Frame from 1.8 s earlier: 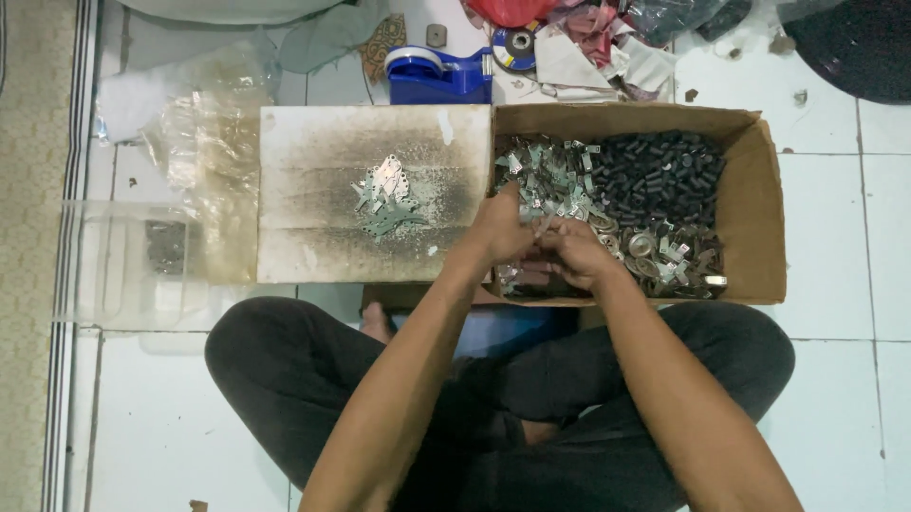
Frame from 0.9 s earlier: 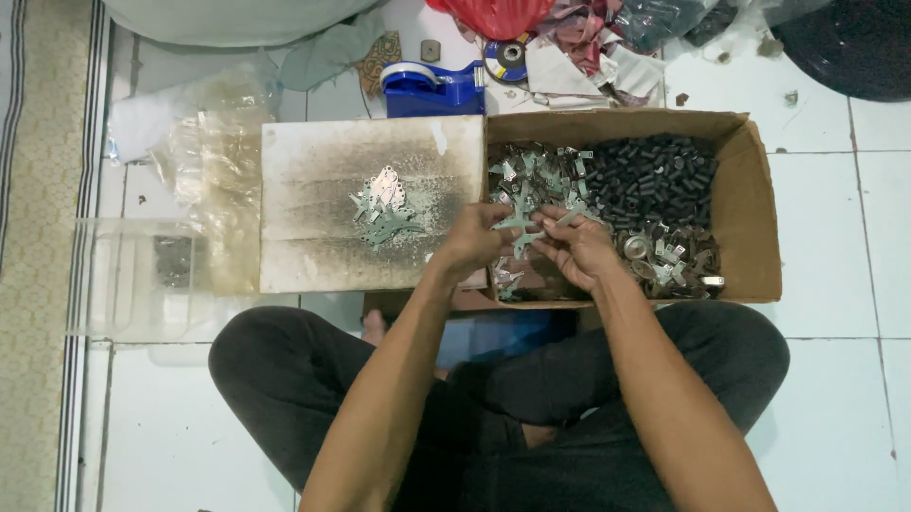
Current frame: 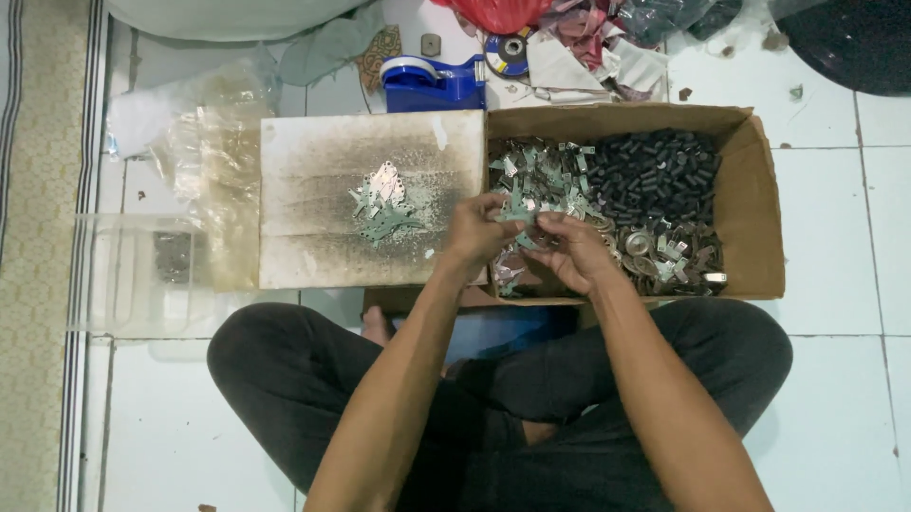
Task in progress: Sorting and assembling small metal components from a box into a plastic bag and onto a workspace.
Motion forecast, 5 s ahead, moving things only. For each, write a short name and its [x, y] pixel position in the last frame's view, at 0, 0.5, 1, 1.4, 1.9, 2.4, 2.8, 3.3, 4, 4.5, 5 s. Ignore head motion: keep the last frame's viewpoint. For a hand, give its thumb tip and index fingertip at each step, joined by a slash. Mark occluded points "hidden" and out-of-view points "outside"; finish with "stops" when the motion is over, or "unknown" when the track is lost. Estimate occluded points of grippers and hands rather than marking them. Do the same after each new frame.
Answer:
bunch of perforated metal plates: [521, 220] [525, 225] [516, 221] [425, 201] [389, 208] hidden hidden hidden hidden hidden hidden
bunch of perforated metal plates: hidden hidden hidden hidden hidden hidden hidden hidden [512, 261] [515, 230] [515, 210]
left hand: [526, 226]/[510, 201] [525, 209]/[513, 200] [509, 214]/[497, 197] [416, 196]/[401, 177] [364, 198]/[358, 177] [480, 228]/[488, 212] [519, 239]/[520, 224] [514, 224]/[512, 208] [517, 222]/[512, 208] [512, 217]/[521, 212] [520, 210]/[515, 195]
right hand: [538, 219]/[539, 216] [537, 225]/[543, 217] [531, 221]/[533, 214] [439, 196]/[446, 191] [424, 207]/[421, 160] [520, 247]/[525, 238] [524, 278]/[524, 274] [509, 284]/[519, 281] [519, 274]/[513, 278] [516, 238]/[519, 236] [522, 218]/[524, 212]

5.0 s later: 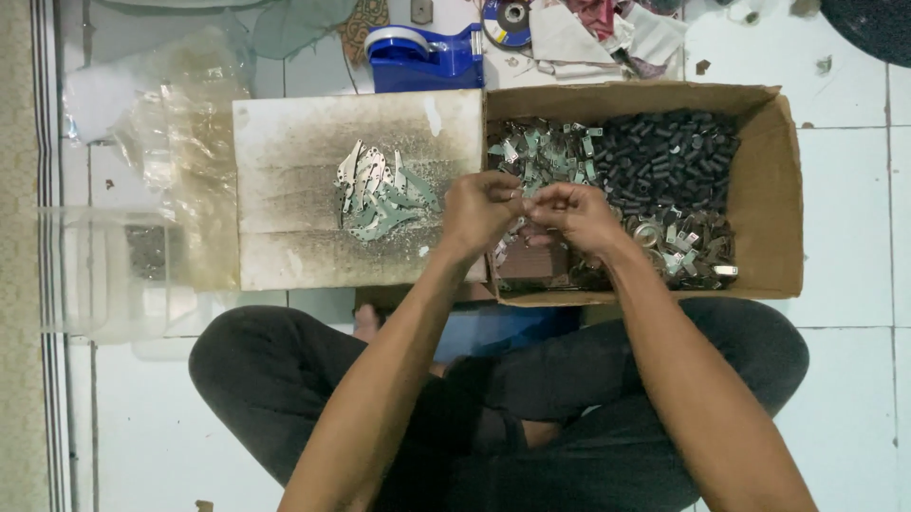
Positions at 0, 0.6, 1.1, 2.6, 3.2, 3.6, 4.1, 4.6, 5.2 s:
bunch of perforated metal plates: [520, 203] [503, 190] [510, 188] [509, 189] [530, 193] [516, 197] [402, 187] hidden hidden
left hand: [525, 204]/[520, 186] [513, 191]/[505, 180] [517, 197]/[512, 182] [515, 199]/[512, 183] [508, 195]/[506, 174] [502, 191]/[496, 169] [393, 189]/[377, 167] [449, 209]/[455, 187] [516, 267]/[528, 247]
right hand: [528, 212]/[529, 205] [514, 259]/[510, 254] [513, 282]/[515, 276] [542, 288]/[546, 280] [555, 190]/[557, 193] [529, 190]/[535, 189] [416, 186]/[410, 167] [489, 180]/[478, 167] [546, 288]/[553, 275]

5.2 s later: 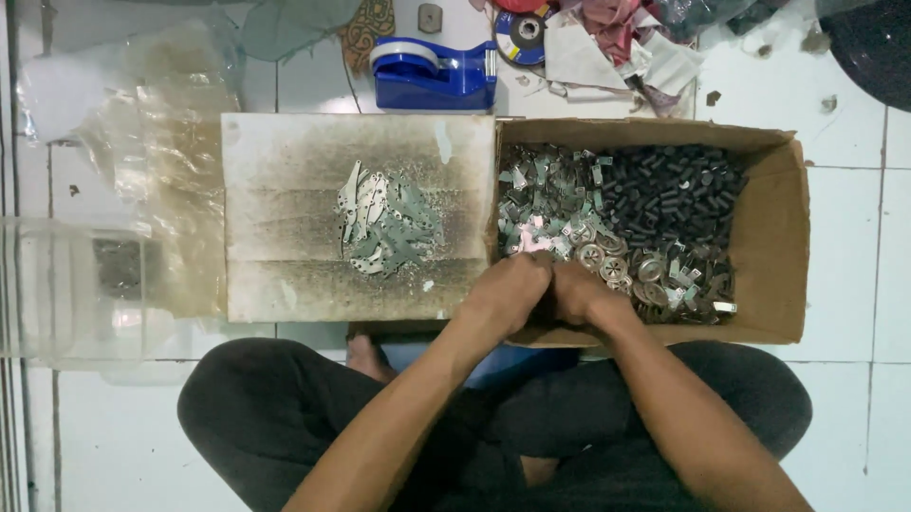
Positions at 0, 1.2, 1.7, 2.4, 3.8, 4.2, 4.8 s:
left hand: [520, 296]/[534, 276] [535, 282]/[545, 252] [538, 275]/[544, 249] [575, 328]/[558, 290] [570, 310]/[571, 302] [552, 282]/[550, 282] [534, 256]/[531, 262]
right hand: [546, 314]/[552, 299] [558, 339]/[571, 327] [562, 338]/[575, 326] [583, 317]/[578, 316] [573, 255]/[580, 256] [568, 274]/[582, 273] [590, 230]/[585, 239]

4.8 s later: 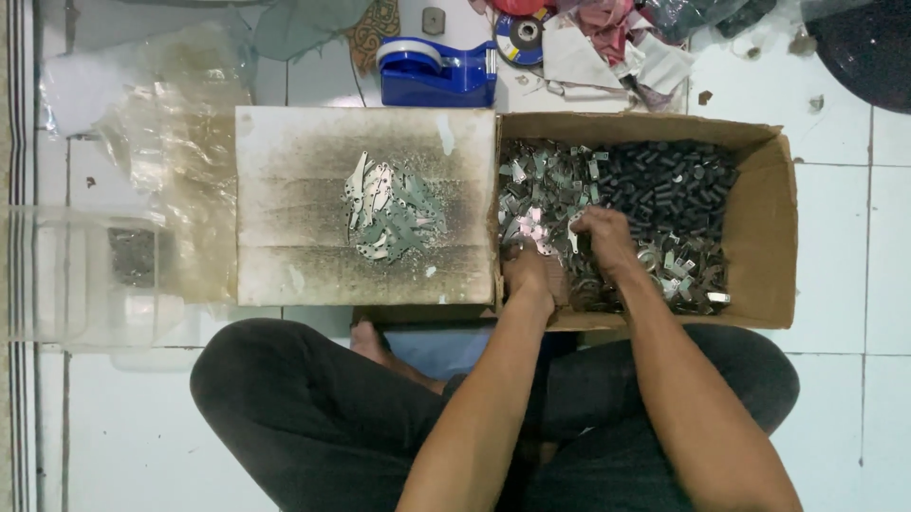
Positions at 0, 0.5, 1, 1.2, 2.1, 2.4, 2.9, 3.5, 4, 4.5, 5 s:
pile of flat metal plates: [393, 208] [393, 208] [393, 208] [393, 208] [393, 208] [393, 208] [393, 208] [393, 208] [393, 208] [406, 187] [406, 186]
bunch of perforated metal plates: hidden hidden hidden [528, 229] [539, 224] [543, 229] [558, 213] [451, 190] [410, 211] hidden hidden
left hand: [525, 245]/[522, 252] [517, 233]/[532, 249] [510, 223]/[526, 240] [513, 215]/[531, 236] [520, 236]/[540, 230] [532, 243]/[530, 232] [544, 211]/[547, 213] [440, 197]/[442, 188] [379, 221]/[383, 150] [452, 226]/[398, 139] [419, 190]/[419, 189]
right hand: [577, 217]/[573, 226] [557, 255]/[566, 259] [536, 236]/[542, 238] [522, 225]/[537, 225] [545, 220]/[548, 210] [548, 224]/[542, 213] [577, 201]/[572, 196] [469, 191]/[465, 172] [477, 195]/[456, 145] [441, 174]/[444, 148] [438, 183]/[433, 164]

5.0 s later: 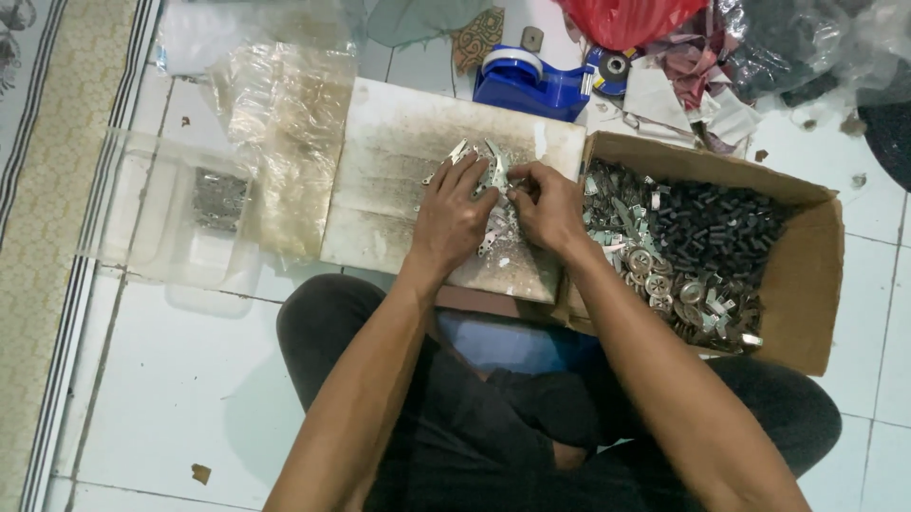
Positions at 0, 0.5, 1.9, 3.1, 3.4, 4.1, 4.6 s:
left hand: [495, 198]/[494, 197] [494, 198]/[493, 197] [517, 258]/[447, 149] [638, 264]/[581, 267] [650, 234]/[599, 248] [615, 204]/[595, 229] [595, 222]/[592, 245]
right hand: [507, 195]/[506, 177] [538, 173]/[530, 163] [590, 185]/[594, 163] [604, 261]/[610, 254] [597, 261]/[605, 261] [582, 229]/[610, 252] [576, 243]/[585, 244]

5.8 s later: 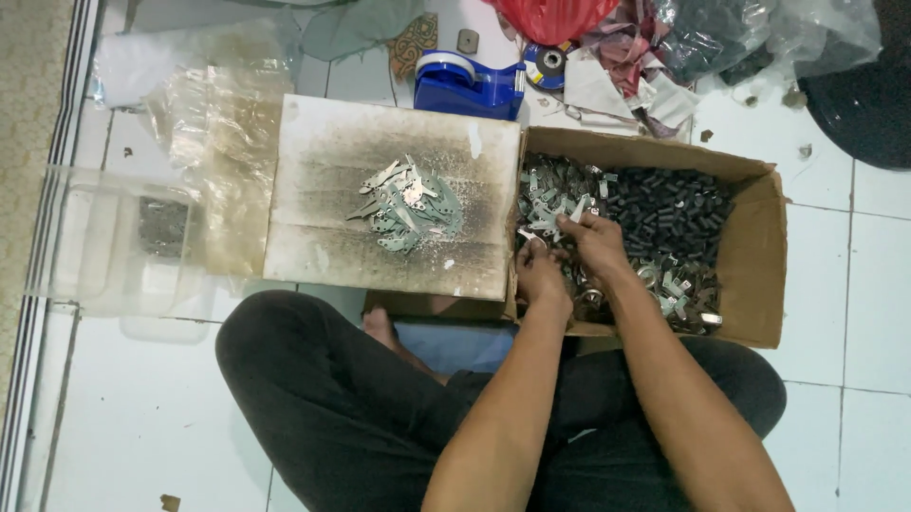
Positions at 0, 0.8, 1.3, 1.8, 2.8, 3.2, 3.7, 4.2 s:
bunch of perforated metal plates: [551, 225] [560, 214] [566, 216] [559, 204] [454, 185] hidden hidden hidden
left hand: [539, 237]/[539, 242] [542, 229]/[548, 230] [556, 228]/[562, 225] [553, 204]/[553, 205] [454, 185]/[455, 169] [559, 274]/[534, 262] [540, 262]/[521, 252] [541, 263]/[516, 253]
right hand: [561, 221]/[567, 232] [578, 203]/[579, 207] [572, 220]/[580, 224] [563, 215]/[572, 216] [561, 159]/[557, 142] [540, 241]/[545, 233] [529, 253]/[529, 242] [516, 249]/[520, 241]

